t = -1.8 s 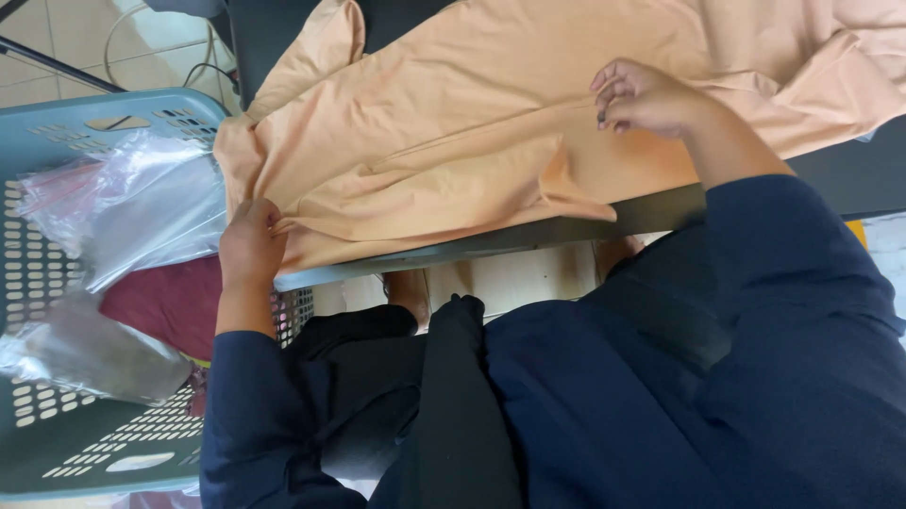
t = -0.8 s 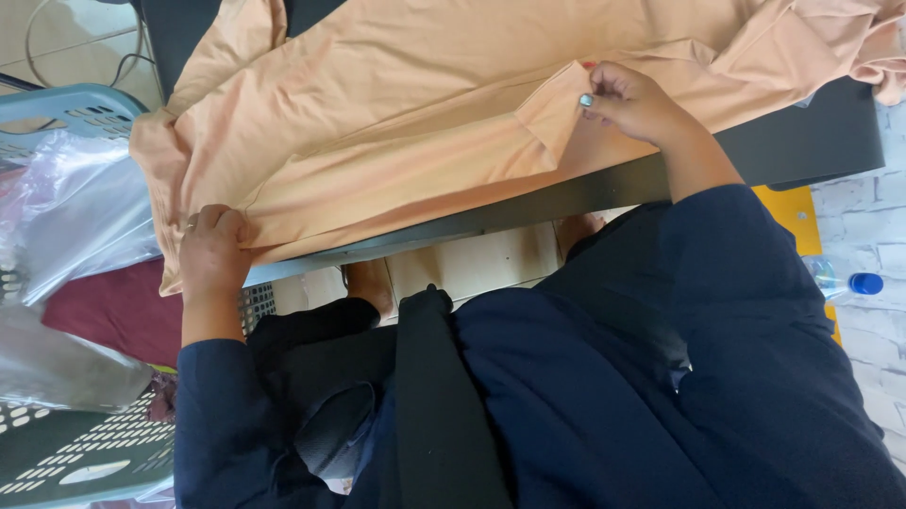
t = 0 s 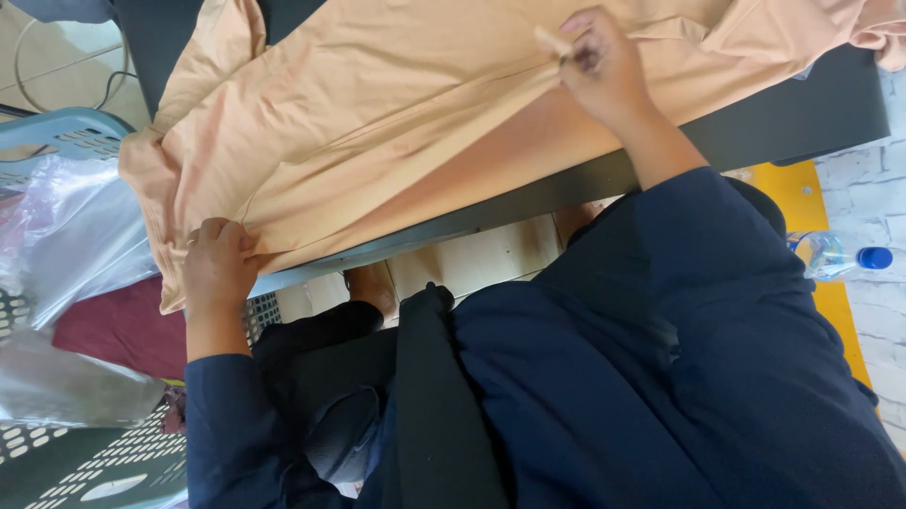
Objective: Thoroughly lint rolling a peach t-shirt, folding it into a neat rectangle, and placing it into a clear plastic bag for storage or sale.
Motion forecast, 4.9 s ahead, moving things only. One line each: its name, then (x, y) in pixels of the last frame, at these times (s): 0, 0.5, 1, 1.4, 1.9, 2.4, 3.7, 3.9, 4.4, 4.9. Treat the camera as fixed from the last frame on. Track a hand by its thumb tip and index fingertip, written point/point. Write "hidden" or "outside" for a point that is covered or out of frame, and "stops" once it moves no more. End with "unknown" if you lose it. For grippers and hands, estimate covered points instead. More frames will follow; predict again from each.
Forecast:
peach long-sleeved shirt: (460, 92) (461, 94) (433, 122) (423, 137) (421, 133) (466, 109) (493, 109) (508, 119) (493, 112) (529, 106)
left hand: (246, 261)/(239, 247) (246, 261)/(243, 251) (356, 253)/(338, 209) (339, 244)/(342, 207) (353, 242)/(343, 208) (319, 237)/(337, 214) (311, 268)/(316, 228) (313, 258)/(305, 235) (341, 260)/(303, 224) (366, 230)/(353, 209)
right hand: (566, 68)/(567, 40) (585, 107)/(595, 92) (577, 119)/(592, 76) (575, 155)/(575, 111) (576, 147)/(567, 126) (567, 134)/(564, 139) (805, 96)/(799, 78) (781, 100)/(777, 65) (637, 72)/(647, 73) (696, 30)/(714, 32)

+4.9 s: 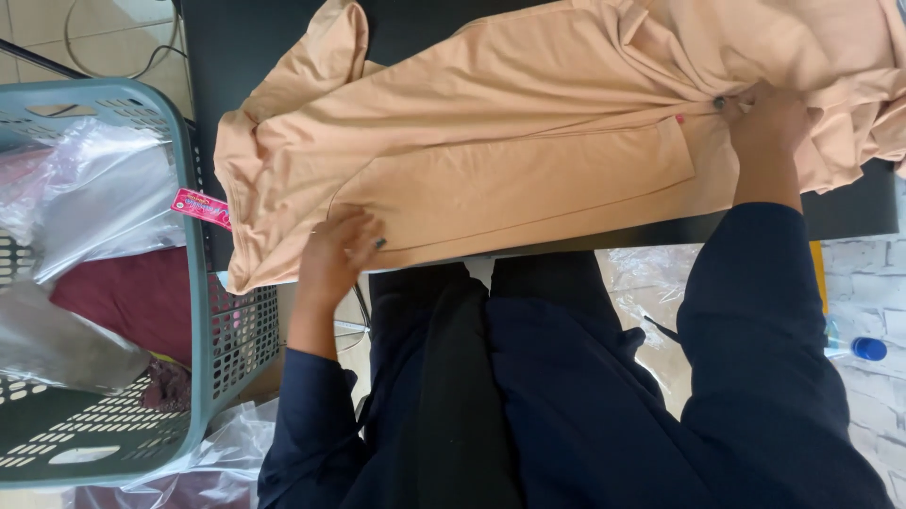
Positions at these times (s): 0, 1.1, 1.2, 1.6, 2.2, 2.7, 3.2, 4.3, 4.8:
peach long-sleeved shirt: (552, 141) (519, 137) (526, 149) (543, 163) (557, 136) (514, 166) (543, 168) (575, 163) (577, 157)
left hand: (377, 236)/(367, 213) (153, 73)/(147, 79) (167, 120)/(153, 123) (230, 247)/(238, 234) (215, 166)/(226, 156) (205, 159)/(212, 162) (210, 158)/(211, 162) (239, 182)/(229, 167) (281, 203)/(253, 220)
right hand: (724, 97)/(741, 102) (806, 1)/outside (830, 40)/(829, 30) (785, 161)/(756, 136) (454, 86)/(470, 55) (471, 63)/(484, 70) (621, 219)/(610, 204) (637, 118)/(659, 80) (630, 120)/(628, 98)

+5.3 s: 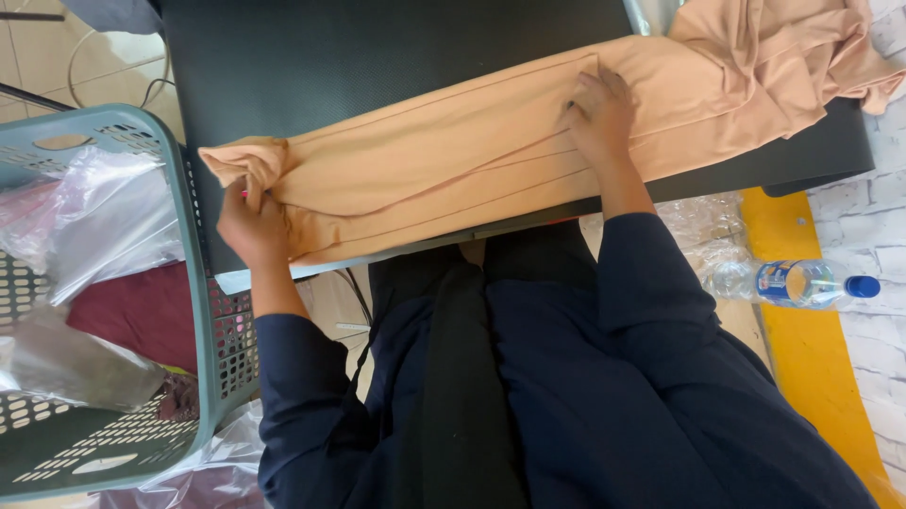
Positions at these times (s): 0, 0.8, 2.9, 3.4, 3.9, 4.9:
peach long-sleeved shirt: (545, 141) (505, 153) (503, 138) (497, 155) (537, 135) (524, 166)
left hand: (257, 206)/(254, 187) (253, 227)/(216, 207) (340, 216)/(334, 199) (334, 217)/(337, 199) (316, 220)/(333, 207) (351, 225)/(356, 215)
right hand: (575, 107)/(578, 77) (628, 82)/(635, 51) (737, 55)/(756, 68) unknown

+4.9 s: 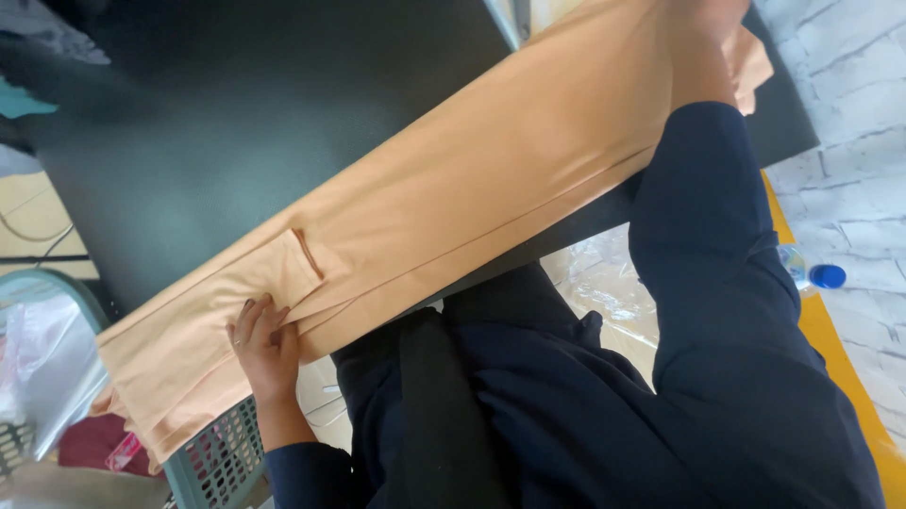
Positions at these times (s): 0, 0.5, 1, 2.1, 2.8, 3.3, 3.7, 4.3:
peach long-sleeved shirt: (453, 205) (426, 218) (395, 225) (414, 193) (483, 164) (479, 166) (493, 171) (501, 173)
left hand: (287, 320)/(287, 311) (234, 378)/(208, 389) (169, 417)/(172, 419) (365, 272)/(343, 254) (442, 284)/(410, 243) (420, 287)/(386, 230) (407, 295)/(395, 259) (359, 298)/(358, 281)

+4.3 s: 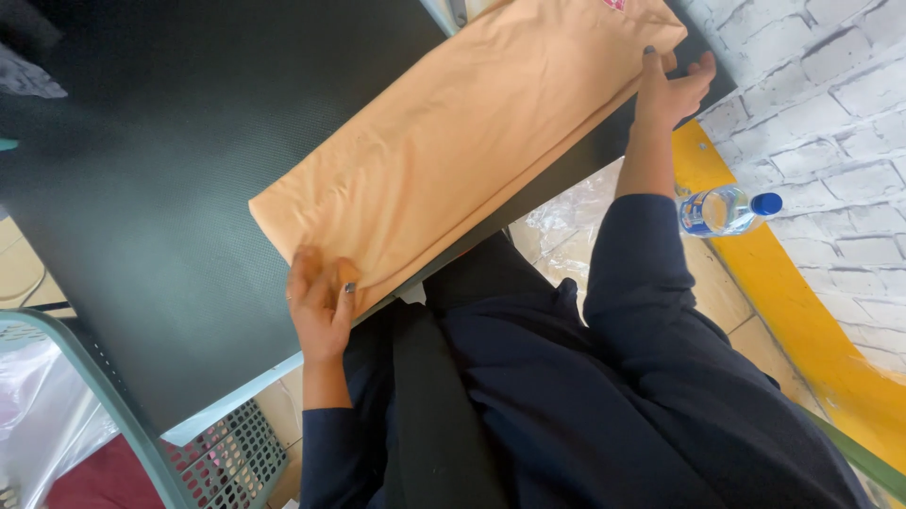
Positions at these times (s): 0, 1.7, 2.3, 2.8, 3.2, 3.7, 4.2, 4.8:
peach long-sleeved shirt: (460, 141) (257, 140) (266, 147) (256, 159) (245, 175) (247, 178) (255, 163) (255, 163)
lint roller: (457, 10) hidden (252, 248) (205, 230) (271, 16) (211, 68) (221, 231) (260, 50)
left hand: (341, 278)/(337, 263) (190, 324)/(144, 330) (157, 330)/(163, 340) (157, 325)/(166, 338) (161, 327)/(161, 339) (164, 327)/(159, 328) (350, 450)/(328, 470) (370, 447)/(375, 474)
right hand: (651, 55)/(705, 51) outside (320, 230)/(295, 219) (290, 211)/(268, 205) (316, 24)/(307, 13) (300, 94)/(286, 78) (304, 212)/(272, 211) (339, 89)/(323, 61)

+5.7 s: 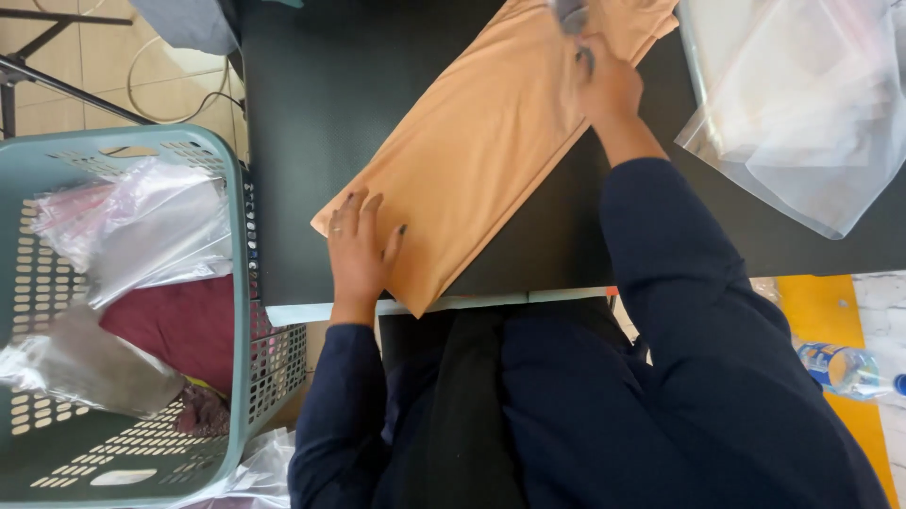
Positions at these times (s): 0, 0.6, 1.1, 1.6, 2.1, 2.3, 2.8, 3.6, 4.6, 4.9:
lint roller: (573, 21) (486, 53) (549, 46) (616, 52) (527, 116) (645, 40) (626, 62) (575, 84) (595, 68) (498, 163)
left hand: (397, 230)/(376, 199) (387, 222)/(363, 190) (382, 222)/(366, 193) stops
right hand: (572, 68)/(573, 54) (520, 106)/(514, 92) (565, 93)/(558, 74) (625, 118)/(627, 107) (574, 163)/(573, 156) (641, 84)/(641, 68) (628, 118)/(630, 107) (590, 156)/(592, 140) (615, 130)/(613, 116) (551, 202)/(536, 185)

